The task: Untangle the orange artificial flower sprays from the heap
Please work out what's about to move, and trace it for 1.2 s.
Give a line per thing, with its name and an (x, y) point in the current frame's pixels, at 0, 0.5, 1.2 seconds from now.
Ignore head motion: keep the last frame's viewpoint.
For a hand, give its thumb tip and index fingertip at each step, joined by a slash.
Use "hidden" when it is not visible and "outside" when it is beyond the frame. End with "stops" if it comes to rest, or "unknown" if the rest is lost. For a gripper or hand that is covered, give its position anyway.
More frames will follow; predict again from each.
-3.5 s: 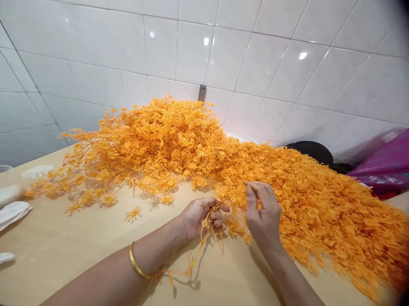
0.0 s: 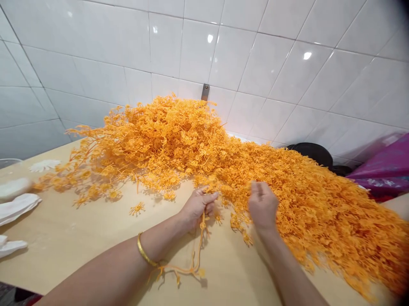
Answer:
left hand: (221, 193)/(212, 196) (220, 193)/(215, 198) (227, 201)/(219, 207)
right hand: (254, 185)/(254, 197) (237, 195)/(238, 182) (260, 190)/(257, 178)

